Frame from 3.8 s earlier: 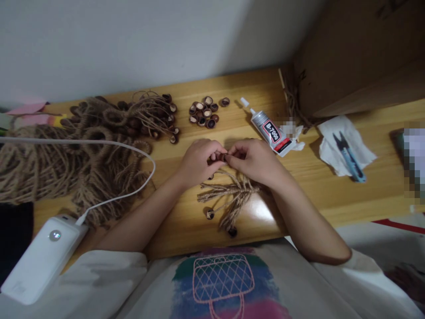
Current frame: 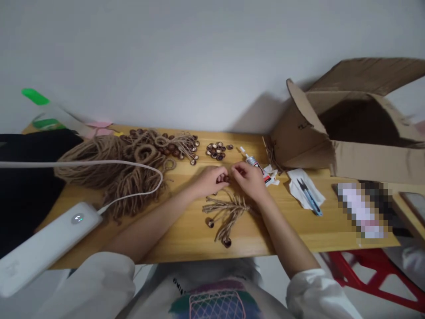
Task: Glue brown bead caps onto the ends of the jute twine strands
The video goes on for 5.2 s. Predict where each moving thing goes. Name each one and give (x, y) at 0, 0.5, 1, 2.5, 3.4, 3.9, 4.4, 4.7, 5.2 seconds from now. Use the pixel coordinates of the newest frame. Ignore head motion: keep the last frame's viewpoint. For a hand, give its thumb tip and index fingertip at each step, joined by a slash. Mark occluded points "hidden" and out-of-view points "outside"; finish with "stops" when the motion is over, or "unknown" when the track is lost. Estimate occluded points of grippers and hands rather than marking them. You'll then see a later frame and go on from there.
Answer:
right hand: (232, 168)/(229, 170) (231, 174)/(226, 175) (232, 176)/(226, 175) (230, 179)/(225, 178) (237, 153)/(227, 162) (230, 169)/(225, 170) (231, 179)/(222, 169) stops

